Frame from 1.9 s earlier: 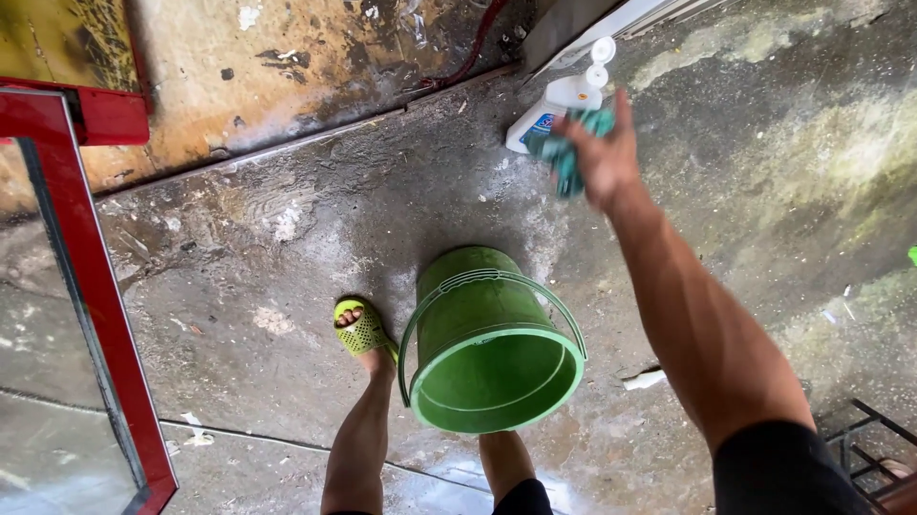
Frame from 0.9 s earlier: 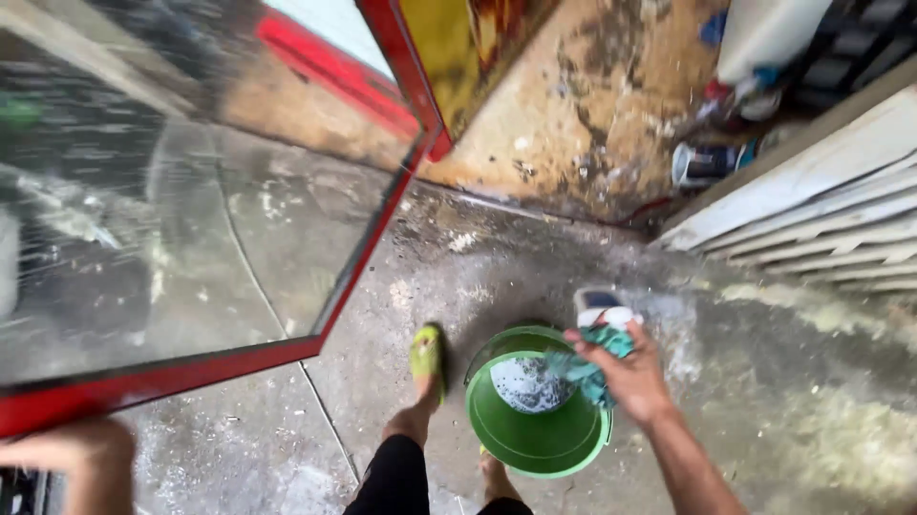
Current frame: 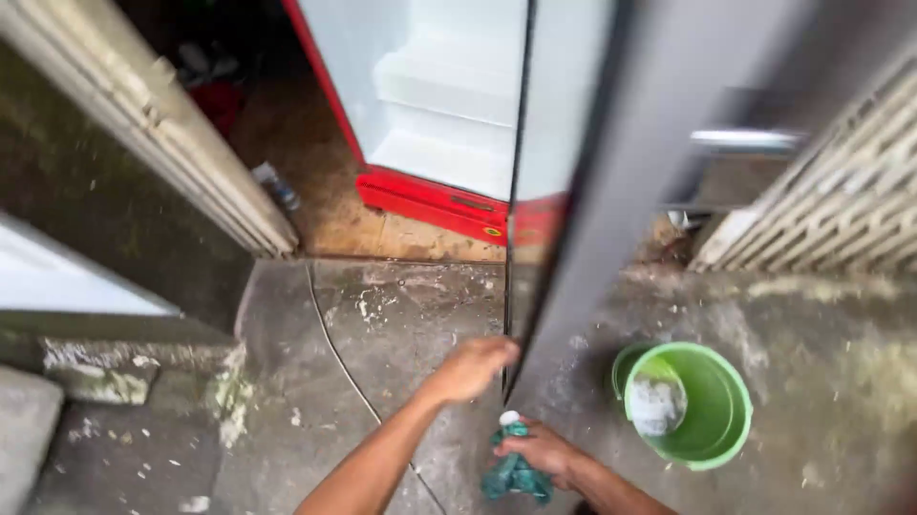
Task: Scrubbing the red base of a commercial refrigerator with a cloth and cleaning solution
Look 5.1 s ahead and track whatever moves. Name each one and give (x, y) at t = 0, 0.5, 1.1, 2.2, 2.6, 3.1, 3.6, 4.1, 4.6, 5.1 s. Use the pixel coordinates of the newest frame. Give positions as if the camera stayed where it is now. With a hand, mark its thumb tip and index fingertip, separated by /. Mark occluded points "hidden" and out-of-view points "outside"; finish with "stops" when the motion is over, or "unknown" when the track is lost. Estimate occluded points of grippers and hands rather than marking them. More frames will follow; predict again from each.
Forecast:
white plastic cleaner bottle: (510, 422) (362, 304) (377, 185) (420, 197) (417, 212) (413, 221) (408, 214) (401, 214) (386, 207) (389, 206)
teal cleaning cloth: (514, 468) (374, 343) (381, 224) (443, 217) (434, 223) (438, 227) (442, 226) (419, 245) (390, 234) (391, 233)
red-framed glass refrigerator door: (587, 200) (616, 261) (471, 253) stops
left hand: (513, 352)/(521, 361) (508, 336)/(501, 365) (366, 254)/(395, 219) (410, 219)/(428, 212) (410, 234)/(429, 226) (405, 242)/(426, 234) (403, 236)/(418, 228) (386, 229)/(400, 224) (371, 224)/(381, 222) (372, 222)/(380, 224)
right hand: (496, 454)/(498, 446) (353, 334)/(364, 318) (366, 225)/(376, 220) (450, 210)/(454, 216) (436, 217)/(443, 221) (436, 219)/(444, 228) (446, 217)/(451, 226) (432, 242)/(427, 245) (399, 230)/(401, 231) (398, 228)/(402, 228)

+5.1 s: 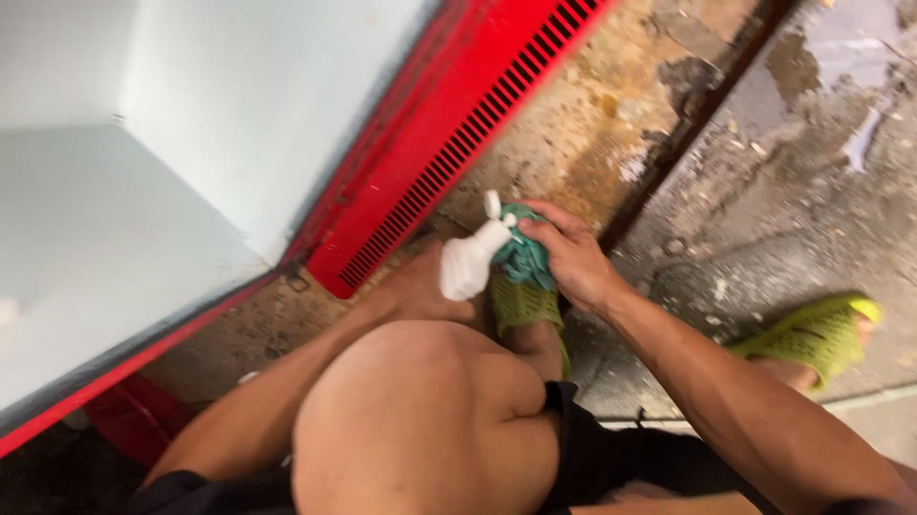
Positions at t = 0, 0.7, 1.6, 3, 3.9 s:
white plastic cleaner bottle: (468, 263) (363, 335) (180, 375) (188, 335) (188, 335)
teal cleaning cloth: (524, 250) (594, 30) (446, 115) (538, 9) outside
left hand: (488, 317)/(476, 270) (421, 346)/(400, 335) (212, 315)/(188, 330) (400, 256)/(390, 255) (416, 261)/(386, 260)
right hand: (515, 223)/(508, 204) (615, 21)/outside (446, 130)/(458, 116) outside outside

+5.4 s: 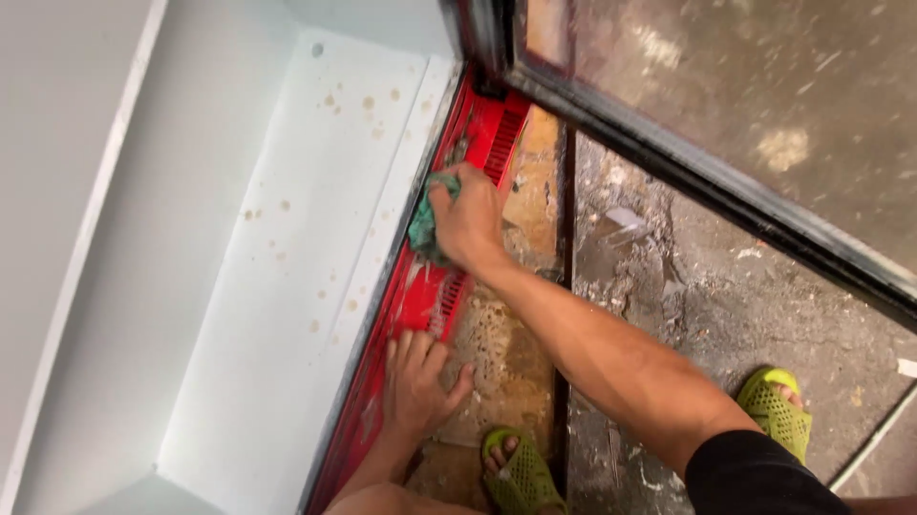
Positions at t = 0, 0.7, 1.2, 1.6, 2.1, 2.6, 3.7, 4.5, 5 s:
teal cleaning cloth: (431, 217) (468, 98) (462, 108) (459, 108) (454, 159) (485, 105) (478, 155) (471, 159) (482, 154)
right hand: (447, 173)/(440, 177) (461, 110)/(463, 87) (466, 116)/(463, 93) (466, 122)/(463, 99) (460, 171)/(452, 144) (479, 143)/(474, 120) (501, 111)/(486, 109) (487, 123)/(485, 120) (491, 113)/(488, 107)

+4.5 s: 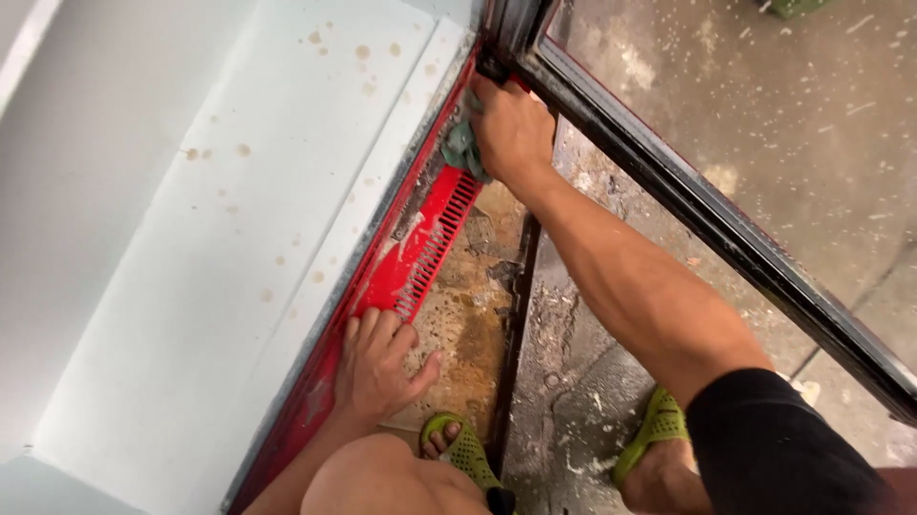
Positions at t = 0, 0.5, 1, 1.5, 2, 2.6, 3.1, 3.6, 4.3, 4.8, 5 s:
teal cleaning cloth: (464, 145) (476, 141) (465, 127) (465, 139) (470, 140) (460, 135) (469, 151) (476, 161) (480, 137) (467, 147) (450, 203)
right hand: (487, 110)/(485, 106) (494, 100)/(490, 93) (485, 109)/(485, 97) (498, 91)/(490, 93) (497, 117)/(500, 103) (490, 95)/(490, 101) (494, 112)/(485, 118) (493, 118)/(489, 115) (501, 100)/(504, 105) (475, 115)/(482, 105) (447, 186)/(455, 176)

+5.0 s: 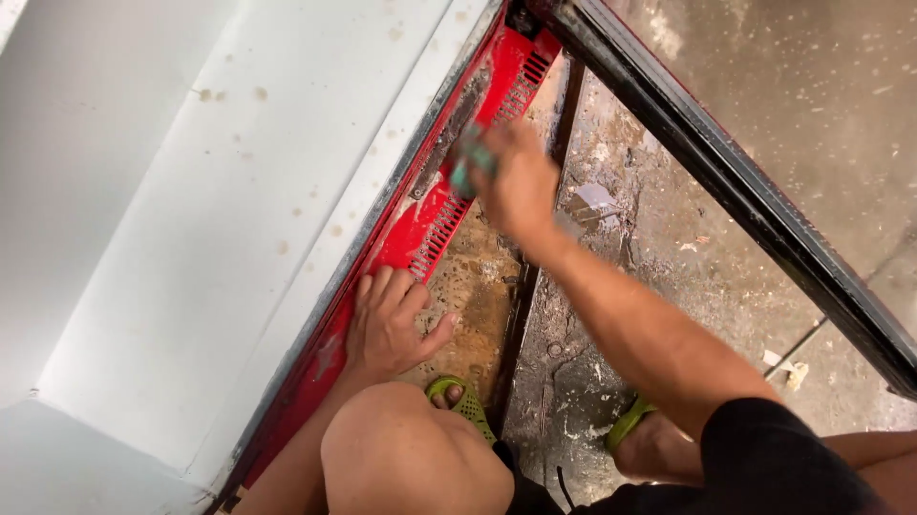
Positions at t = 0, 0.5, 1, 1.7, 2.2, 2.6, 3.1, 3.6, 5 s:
teal cleaning cloth: (471, 162) (450, 181) (436, 212) (451, 197) (480, 136) (508, 138) (485, 166) (473, 172) (489, 134)
left hand: (448, 314)/(419, 310) (448, 315)/(416, 309) (456, 317)/(422, 311) (449, 312)/(414, 311) (471, 278)/(445, 247) (466, 240)/(424, 198) (462, 216)/(441, 177) (463, 217)/(438, 174) (462, 247)/(435, 204)
right hand: (470, 143)/(479, 133) (461, 164)/(469, 146) (448, 201)/(452, 183) (457, 181)/(463, 156) (488, 127)/(499, 112) (518, 122)/(526, 119) (482, 164)/(480, 131) (475, 166)/(468, 139) (493, 146)/(483, 115)

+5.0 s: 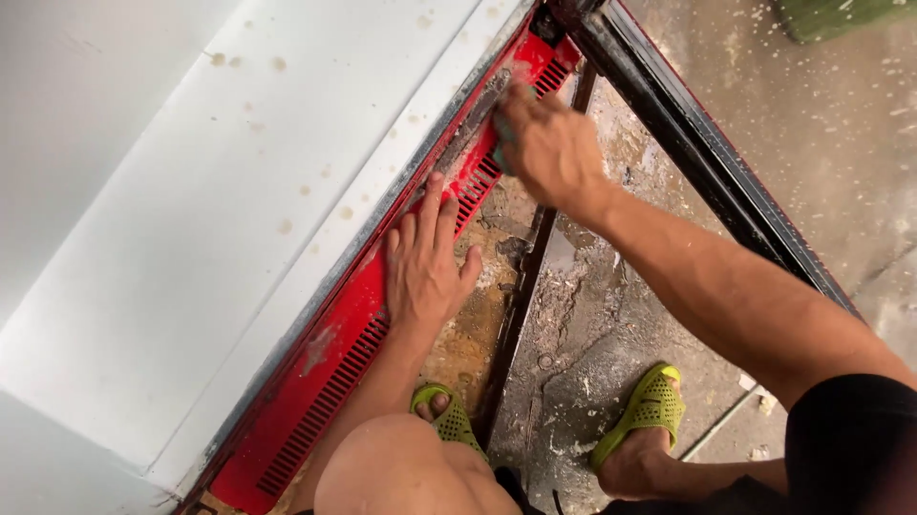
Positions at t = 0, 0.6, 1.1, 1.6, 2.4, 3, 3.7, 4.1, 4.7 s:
teal cleaning cloth: (506, 132) (481, 187) (491, 193) (481, 208) (452, 157) (464, 156) (462, 160) (433, 176) (449, 160)
left hand: (471, 243)/(448, 197) (478, 251)/(455, 203) (475, 250)/(454, 205) (456, 251)/(452, 225) (462, 245)/(451, 239) (457, 249)/(451, 240) (419, 341)/(403, 340) (403, 371)/(388, 357) (403, 373)/(384, 357)
right hand: (508, 145)/(502, 112) (480, 187)/(470, 164) (489, 172)/(485, 154) (469, 205)/(469, 183) (458, 136)/(467, 123) (468, 137)/(470, 132) (459, 148)/(462, 146) (428, 172)/(444, 158) (451, 145)/(463, 141)

